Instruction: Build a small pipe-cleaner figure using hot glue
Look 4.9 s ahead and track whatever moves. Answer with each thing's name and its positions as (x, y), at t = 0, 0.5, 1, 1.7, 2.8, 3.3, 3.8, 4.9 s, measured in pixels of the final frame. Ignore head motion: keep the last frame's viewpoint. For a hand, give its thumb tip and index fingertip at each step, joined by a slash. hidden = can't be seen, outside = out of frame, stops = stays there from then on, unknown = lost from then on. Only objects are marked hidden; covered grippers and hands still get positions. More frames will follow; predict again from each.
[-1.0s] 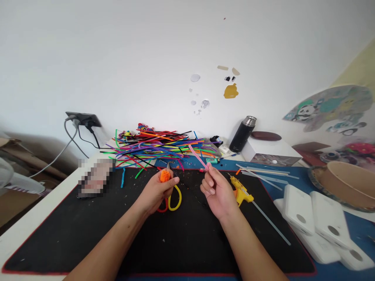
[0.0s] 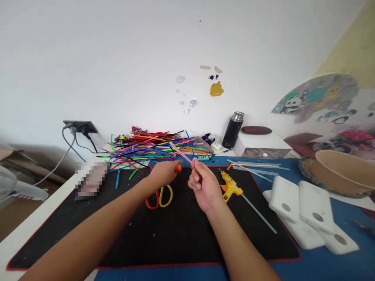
orange coiled pipe-cleaner piece: (178, 169) (175, 157) (175, 157) (175, 157) (175, 165) (179, 172) (178, 169) (179, 174)
left hand: (175, 172)/(182, 164) (177, 159)/(177, 157) unknown

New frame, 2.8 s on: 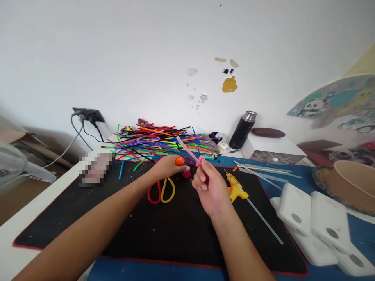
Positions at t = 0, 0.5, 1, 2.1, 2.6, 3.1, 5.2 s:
orange coiled pipe-cleaner piece: (179, 162) (182, 169) (182, 166) (182, 171) (182, 173) (180, 172) (156, 167)
pink pipe cleaner with coiled end: (190, 151) (189, 153) (187, 153) (188, 153) (186, 154) (185, 154) (183, 159)
small magenta pipe-cleaner figure: (186, 173) (187, 174) (189, 166) (189, 172) (186, 170) (185, 171) (178, 169)
left hand: (190, 168)/(184, 166) (185, 180)/(191, 165) (188, 170)/(184, 167) (188, 178)/(190, 164) (184, 176)/(186, 165) (183, 178)/(185, 165) (167, 164)/(159, 176)
right hand: (202, 158)/(200, 164) (200, 158)/(199, 166) (200, 158)/(198, 164) (199, 159)/(198, 165) (198, 159)/(198, 167) (197, 160)/(195, 165) (192, 161)/(194, 169)

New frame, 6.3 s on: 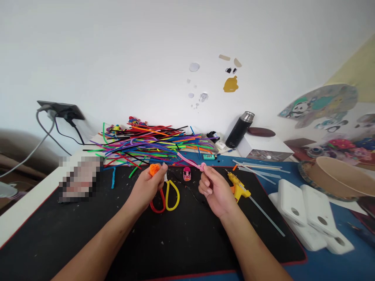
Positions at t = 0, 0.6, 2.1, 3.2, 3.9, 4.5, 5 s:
orange coiled pipe-cleaner piece: (154, 169) (167, 171) (175, 185) (176, 187) (174, 182) (172, 179) (171, 179)
pink pipe cleaner with coiled end: (192, 162) (187, 166) (163, 202) (170, 209) (181, 205) (190, 196) (184, 200)
left hand: (168, 164)/(159, 178) (176, 173)/(174, 177) (183, 189)/(185, 189) (181, 191)/(190, 178) (180, 184)/(183, 183) (176, 182)/(179, 177) (175, 181)/(179, 177)
right hand: (204, 165)/(204, 172) (201, 166)/(201, 173) (182, 185)/(185, 192) (183, 183)/(188, 193) (183, 182)/(186, 192) (185, 177)/(183, 188) (178, 185)/(182, 193)

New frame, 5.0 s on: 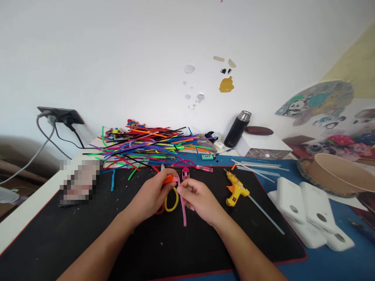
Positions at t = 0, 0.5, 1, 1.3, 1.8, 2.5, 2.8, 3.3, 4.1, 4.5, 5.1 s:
pink pipe cleaner with coiled end: (182, 200) (178, 198) (177, 198) (184, 196) (192, 206) (188, 194) (183, 175) (185, 169) (180, 165) stops
left hand: (173, 182)/(177, 177) (174, 181)/(176, 177) (174, 179)/(176, 175) (175, 179)/(175, 176) (180, 189)/(183, 186) (177, 181)/(177, 178) (178, 176)/(174, 175) (182, 177)/(179, 176) (177, 176)/(176, 176) stops
right hand: (175, 186)/(180, 193) (172, 191)/(177, 196) (171, 192)/(177, 199) (178, 182)/(179, 189) (178, 183)/(178, 183) (188, 173)/(185, 177) (197, 167)/(195, 168) (192, 170)/(190, 168) (189, 172)/(187, 171) stops

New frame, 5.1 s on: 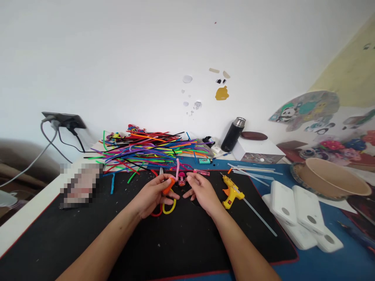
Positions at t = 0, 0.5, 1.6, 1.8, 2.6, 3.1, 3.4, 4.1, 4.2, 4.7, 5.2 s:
orange coiled pipe-cleaner piece: (168, 187) (168, 187) (166, 176) (169, 182) (172, 187) stops
pink pipe cleaner with coiled end: (178, 170) (179, 170) (177, 171) (185, 185) (190, 204) (185, 203) (185, 200) (187, 199) (187, 198) (188, 199) (183, 198)
left hand: (175, 179)/(174, 179) (175, 179)/(174, 180) (172, 175)/(170, 175) (177, 182)/(175, 179) (180, 188)/(178, 182) (180, 188)/(178, 186) (179, 188)/(181, 181) (179, 189)/(182, 179) (180, 189)/(184, 181) (179, 188)/(183, 182) (179, 186)/(182, 181)
right hand: (187, 176)/(185, 174) (186, 176)/(184, 175) (190, 172)/(187, 173) (187, 174)/(182, 175) (179, 185)/(177, 184) (179, 185)/(178, 186) (180, 182)/(180, 185) (181, 180)/(181, 185) (181, 181)/(181, 186) (180, 181)/(178, 185) (179, 182)/(177, 183)

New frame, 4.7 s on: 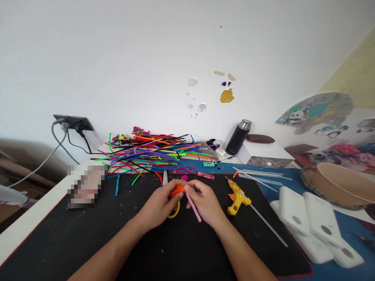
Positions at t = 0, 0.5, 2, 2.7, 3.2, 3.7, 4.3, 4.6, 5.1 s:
orange coiled pipe-cleaner piece: (178, 190) (177, 189) (177, 188) (178, 188) (176, 190) (165, 175) (136, 162) (127, 161) (125, 160)
pink pipe cleaner with coiled end: (193, 204) (187, 202) (193, 210) (193, 210) (185, 191) (201, 176) (200, 177) (195, 174) (197, 182)
left hand: (183, 192)/(188, 186) (183, 190)/(186, 184) (183, 189)/(183, 186) (185, 189)/(183, 186) (184, 192)/(183, 187) (170, 175)/(169, 170) (140, 160)/(139, 159) (131, 158)/(130, 158) (127, 158)/(126, 158)
right hand: (184, 185)/(183, 188) (184, 185)/(181, 187) (182, 190)/(181, 189) (183, 189)/(182, 189) (182, 191)/(181, 188) (197, 173)/(199, 176) (203, 179)/(199, 179) (198, 174)/(195, 174) (192, 166)/(192, 165)

